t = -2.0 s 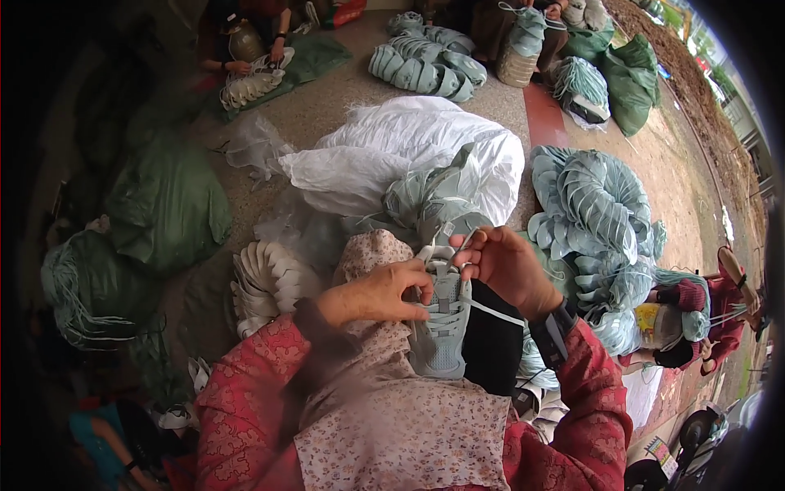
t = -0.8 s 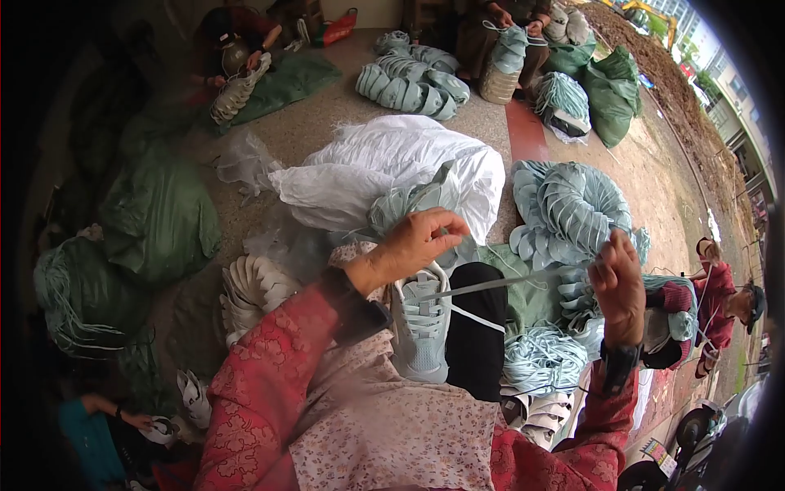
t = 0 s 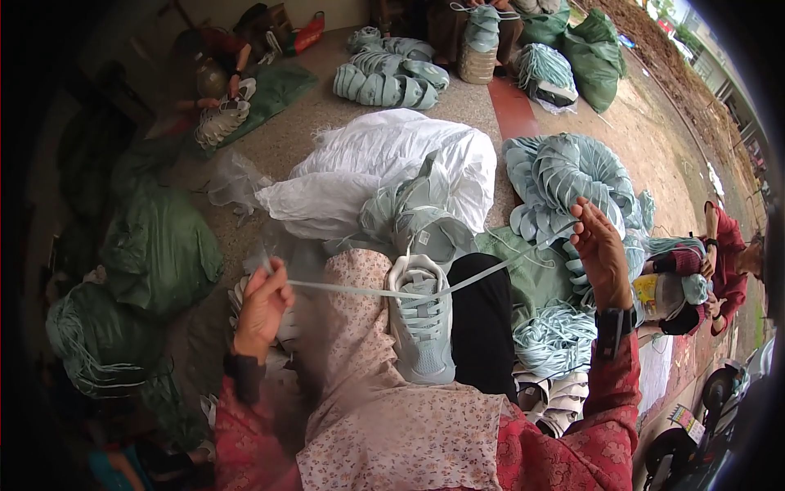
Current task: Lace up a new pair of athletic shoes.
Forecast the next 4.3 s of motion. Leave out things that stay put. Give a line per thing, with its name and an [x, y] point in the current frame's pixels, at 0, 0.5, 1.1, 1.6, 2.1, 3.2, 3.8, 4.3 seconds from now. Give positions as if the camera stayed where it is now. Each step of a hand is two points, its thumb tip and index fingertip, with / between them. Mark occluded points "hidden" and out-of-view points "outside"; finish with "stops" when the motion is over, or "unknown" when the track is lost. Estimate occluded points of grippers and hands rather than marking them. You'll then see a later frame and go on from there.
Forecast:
pale blue flat shoelace: [423, 296] [423, 295] [435, 301] [433, 306] [438, 305] [400, 288] [420, 294] [425, 295]
left hand: [280, 274]/[279, 265] [341, 311]/[343, 304] [432, 290]/[434, 285] [432, 300]/[439, 294] [436, 298]/[439, 295] [281, 259]/[278, 259] [397, 290]/[398, 275] [416, 288]/[420, 276]
right hand: [592, 207]/[580, 196] [569, 207]/[560, 201] [457, 296]/[459, 300] [455, 301]/[457, 309] [456, 296]/[453, 298] [473, 298]/[459, 290] [457, 295]/[455, 291] [457, 291]/[462, 281]

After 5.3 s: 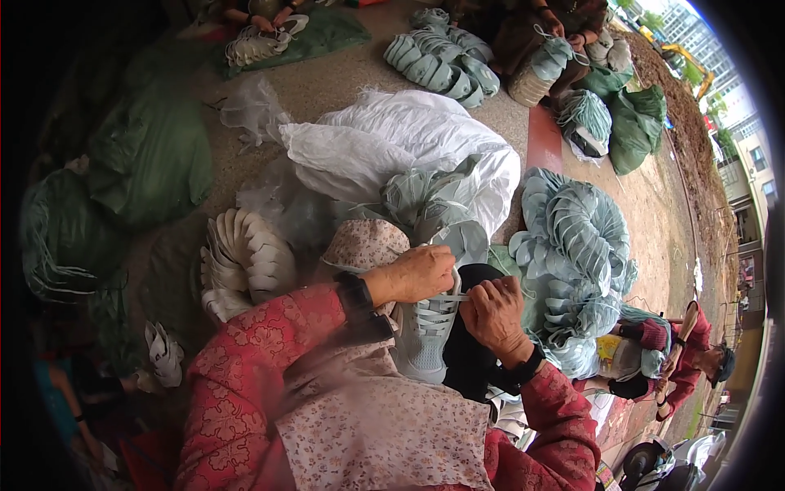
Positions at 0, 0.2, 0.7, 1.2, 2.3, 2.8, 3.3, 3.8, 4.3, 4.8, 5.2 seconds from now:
pale blue flat shoelace: [442, 301] [441, 299] [439, 294] [437, 290] [424, 287] [425, 287] [426, 287] [428, 290] [430, 292] [432, 290] [442, 299]
left hand: [451, 280]/[446, 278] [449, 274]/[441, 272] [441, 250]/[427, 252] [387, 252]/[410, 258] [290, 237]/[311, 235] [287, 233]/[310, 226] [287, 237]/[311, 231] [291, 237]/[314, 232] [294, 244]/[314, 242] [366, 265]/[358, 257] [449, 290]/[444, 287]
right hand: [470, 301]/[478, 302] [461, 303]/[469, 304] [478, 296]/[483, 292] [475, 294]/[479, 293] [482, 307]/[477, 281] [475, 296]/[467, 288] [478, 305]/[473, 287] [470, 298]/[478, 293] [473, 284]/[478, 277] [474, 298]/[476, 294] [473, 299]/[479, 296]

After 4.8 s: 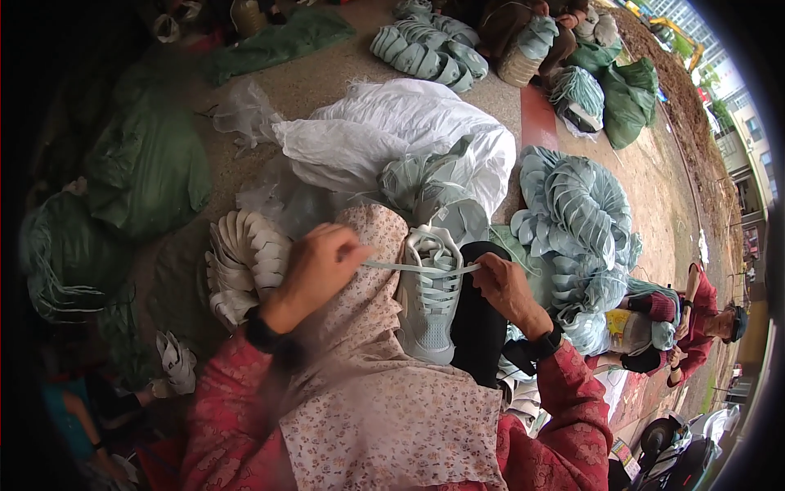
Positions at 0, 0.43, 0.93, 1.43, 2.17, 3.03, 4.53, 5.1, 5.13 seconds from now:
pale blue flat shoelace: [432, 271] [441, 281] [428, 273] [427, 265] [450, 275] [443, 278] [441, 278] stops
left hand: [364, 251]/[355, 244] [449, 271]/[444, 268] [394, 286]/[402, 300] [279, 206]/[297, 206] [351, 233]/[360, 240] [417, 267]/[407, 267] [424, 271]/[414, 268] [408, 277]/[402, 267] [409, 278]/[402, 268]
right hand: [475, 276]/[476, 272] [475, 278]/[480, 274] [483, 286]/[487, 284] [478, 248]/[473, 246] [590, 247]/[581, 237] [449, 261]/[446, 254] [511, 198]/[511, 206] [532, 221]/[519, 219] [527, 224]/[514, 222]

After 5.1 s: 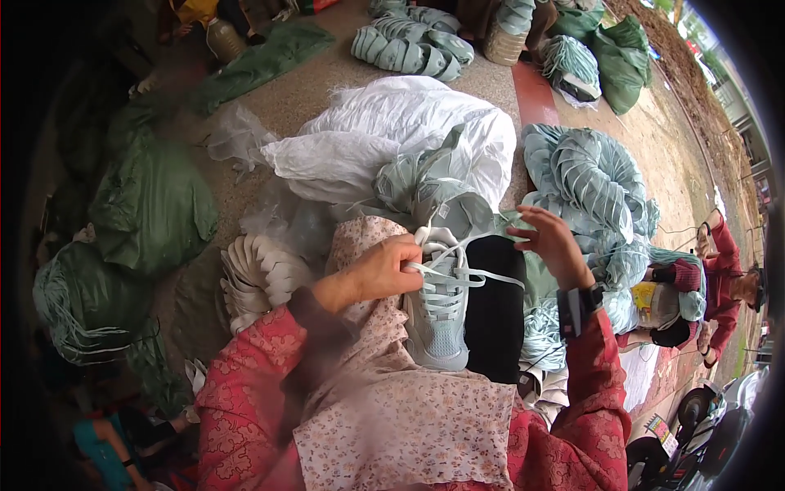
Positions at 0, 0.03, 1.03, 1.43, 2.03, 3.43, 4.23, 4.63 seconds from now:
pale blue sneaker upper: [437, 304] [438, 304] [439, 308] [440, 302] [443, 304] [452, 289] [436, 291] [433, 294]
left hand: [416, 284]/[408, 275] [417, 286]/[409, 276] [428, 260]/[425, 276] [424, 267]/[423, 275] [457, 265]/[441, 260] [443, 359]/[464, 337] [417, 357]/[451, 335] [405, 331]/[422, 310]
right hand: [542, 207]/[527, 208] [536, 212]/[522, 211] [449, 265]/[449, 262] [484, 289]/[480, 276] [499, 249]/[495, 243] [468, 240]/[450, 220] [429, 227]/[416, 229] [428, 225]/[417, 228]

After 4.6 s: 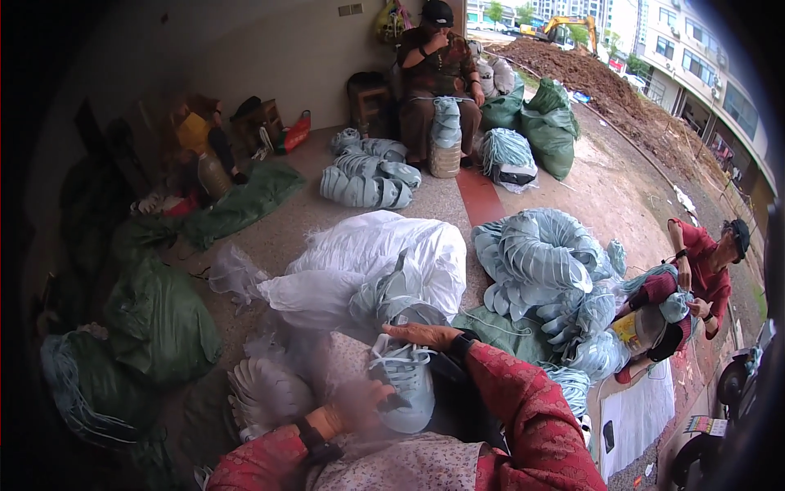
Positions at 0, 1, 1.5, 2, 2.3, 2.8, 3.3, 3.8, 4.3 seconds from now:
pale blue sneaker upper: [402, 383] [422, 375] [414, 373] [421, 378] [421, 378] [408, 359] [390, 330] [414, 371] [408, 329]
nested stack of pale blue shoe uppers: hidden hidden hidden hidden hidden hidden [425, 387] [417, 427] [404, 401]
left hand: [384, 414]/[392, 394] [244, 322]/[232, 313] [232, 357]/[237, 355] [416, 421]/[423, 374] [415, 423]/[427, 383] [393, 379]/[401, 352] [378, 337]/[378, 300] [419, 393]/[422, 346] [389, 331]/[397, 301]
right hand: [389, 333]/[384, 338] [409, 335]/[402, 328] [398, 331]/[400, 337] [413, 338]/[402, 327] [417, 342]/[398, 323] [416, 330]/[403, 320] [427, 336]/[412, 328] [444, 370]/[420, 343] [416, 368]/[402, 330]

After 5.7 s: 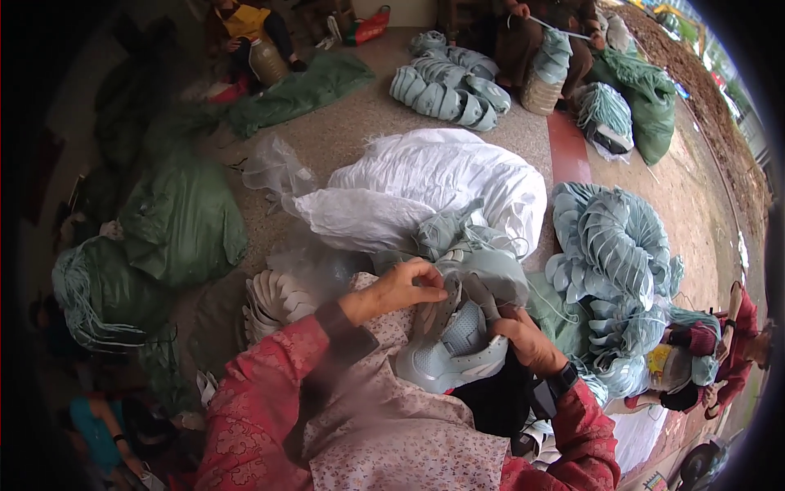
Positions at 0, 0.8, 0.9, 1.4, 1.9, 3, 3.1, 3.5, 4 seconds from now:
pale blue sneaker upper: [491, 276] [624, 209] [502, 249] [455, 231] [419, 372] [545, 455] [544, 433] [552, 418] [544, 393]
nested stack of pale blue shoe uppers: [451, 344] [482, 475] [462, 464] [439, 430] [423, 477] outside stops
left hand: [445, 293]/[435, 285] [559, 466]/[559, 358] [500, 436]/[495, 369] [442, 368]/[441, 349] [413, 456]/[443, 433] outside/[489, 472] [528, 471]/[516, 446] [523, 397]/[550, 353] [498, 433]/[550, 381]
right hand: [497, 329]/[477, 303] [571, 481]/[563, 395] [545, 475]/[525, 409] [495, 440]/[495, 373] [436, 464]/[504, 421] [566, 476]/[586, 458] [562, 466]/[577, 448] [579, 458]/[590, 442] [571, 382]/[584, 367]

